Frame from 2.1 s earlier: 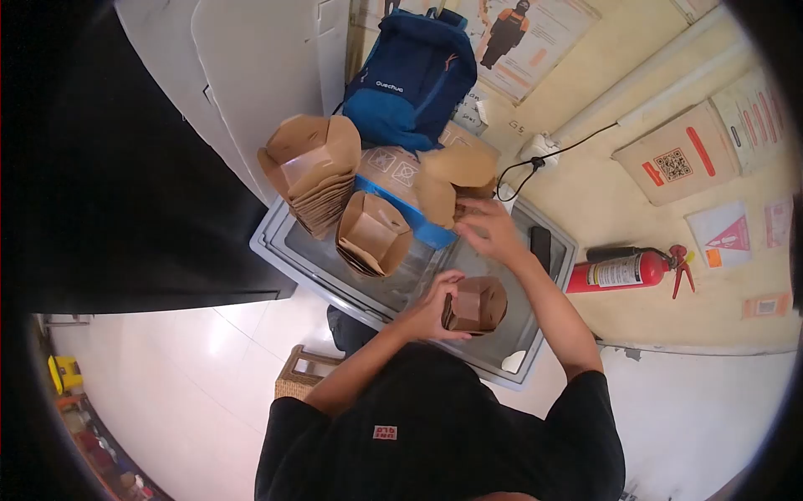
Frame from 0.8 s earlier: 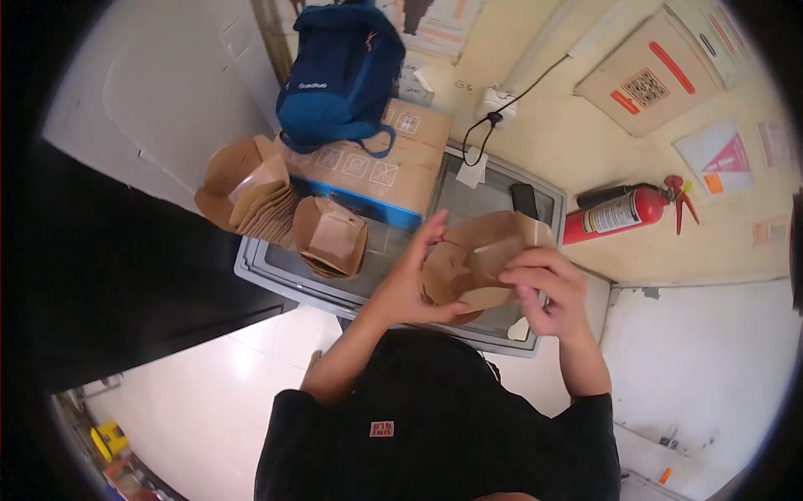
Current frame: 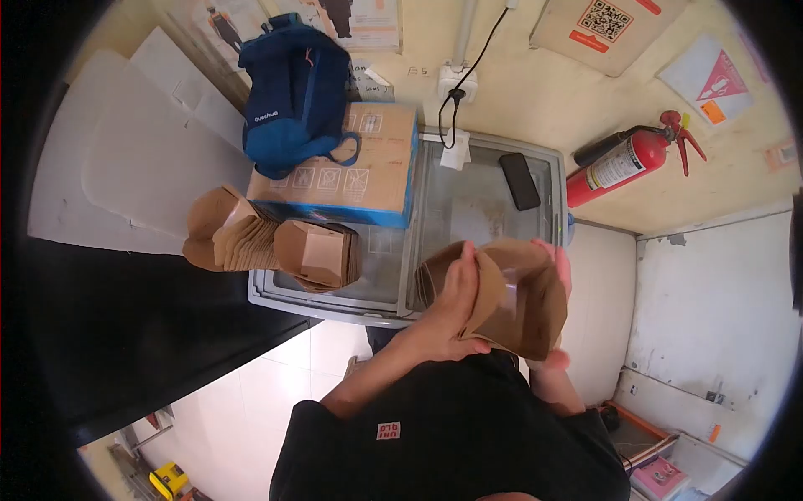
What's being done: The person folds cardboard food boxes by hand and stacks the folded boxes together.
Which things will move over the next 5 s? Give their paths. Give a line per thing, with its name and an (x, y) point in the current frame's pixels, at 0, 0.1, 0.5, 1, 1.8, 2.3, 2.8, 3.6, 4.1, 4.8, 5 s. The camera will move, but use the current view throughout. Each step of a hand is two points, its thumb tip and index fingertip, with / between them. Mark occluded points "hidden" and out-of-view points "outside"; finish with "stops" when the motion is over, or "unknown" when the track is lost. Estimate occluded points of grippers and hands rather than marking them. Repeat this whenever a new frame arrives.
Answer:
brown cardboard food box: (512, 298) (514, 297) (505, 286) (460, 268) (459, 278) (462, 285) (445, 284) (463, 284) (456, 285) (458, 283) (462, 290)
stack of nested brown cardboard food boxes: (439, 276) (439, 276) (439, 276) (419, 294) (413, 292) (413, 282) (409, 280) (419, 285) (415, 284) (433, 286) (443, 293)
left hand: (491, 361)/(464, 246) (495, 363)/(473, 252) (468, 343)/(438, 232) (421, 313)/(420, 285) (419, 311)/(412, 291) (417, 310)/(409, 291) (413, 310)/(409, 293) (421, 311)/(420, 290) (417, 312)/(415, 292) (429, 326)/(419, 255) (447, 327)/(429, 254)
right hand: (559, 376)/(561, 246) (572, 357)/(558, 240) (510, 341)/(531, 262) (478, 304)/(478, 259) (460, 301)/(465, 294) (472, 314)/(471, 301) (459, 313)/(429, 287) (462, 313)/(453, 278) (461, 316)/(446, 287) (455, 312)/(452, 290) (455, 320)/(460, 310)

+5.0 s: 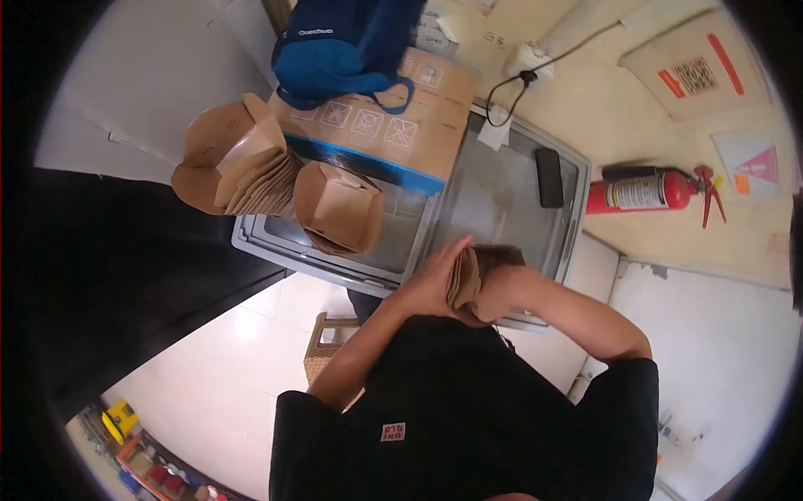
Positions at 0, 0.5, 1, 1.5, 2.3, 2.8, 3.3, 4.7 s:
stack of nested brown cardboard food boxes: (474, 281) (485, 281) (495, 278) (484, 280) (516, 216) (375, 149) (356, 137) (361, 162)
left hand: (470, 317)/(469, 236) (478, 311)/(472, 242) (483, 312)/(467, 245) (481, 314)/(470, 248) (367, 300)/(313, 240) (307, 267)/(305, 254) (300, 260)/(301, 247) (330, 257)/(290, 193)
right hand: (474, 309)/(476, 297) (475, 335)/(486, 311) (477, 330)/(471, 299) (523, 261)/(512, 240) (497, 280)/(519, 221) (374, 204)/(409, 152) (355, 168)/(392, 132) (339, 231)/(372, 181)

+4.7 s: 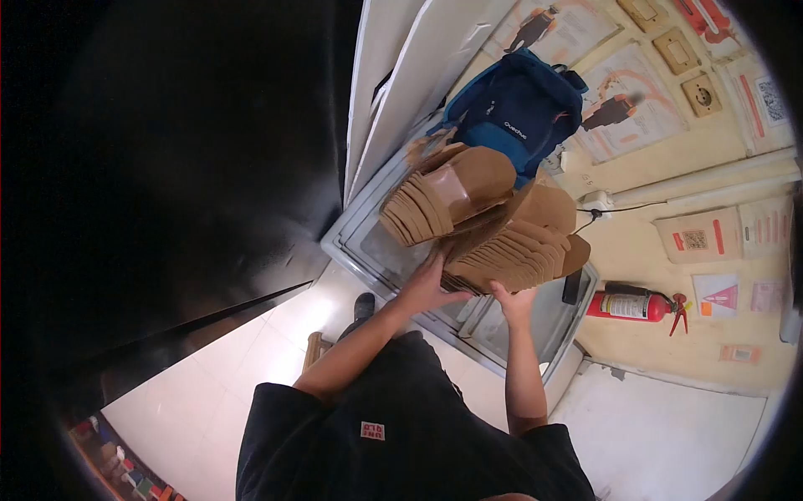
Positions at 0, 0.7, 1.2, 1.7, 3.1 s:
stack of nested brown cardboard food boxes: (521, 244) (522, 247) (540, 238) (540, 238) (506, 254)
left hand: (469, 298)/(449, 238) (470, 288)/(455, 239) (464, 275)/(467, 264) (468, 265)/(470, 259) (470, 267)/(468, 234)
right hand: (487, 283)/(512, 256) (486, 286)/(513, 260) (511, 275)/(545, 255) (510, 273)/(536, 251) (485, 288)/(500, 260)

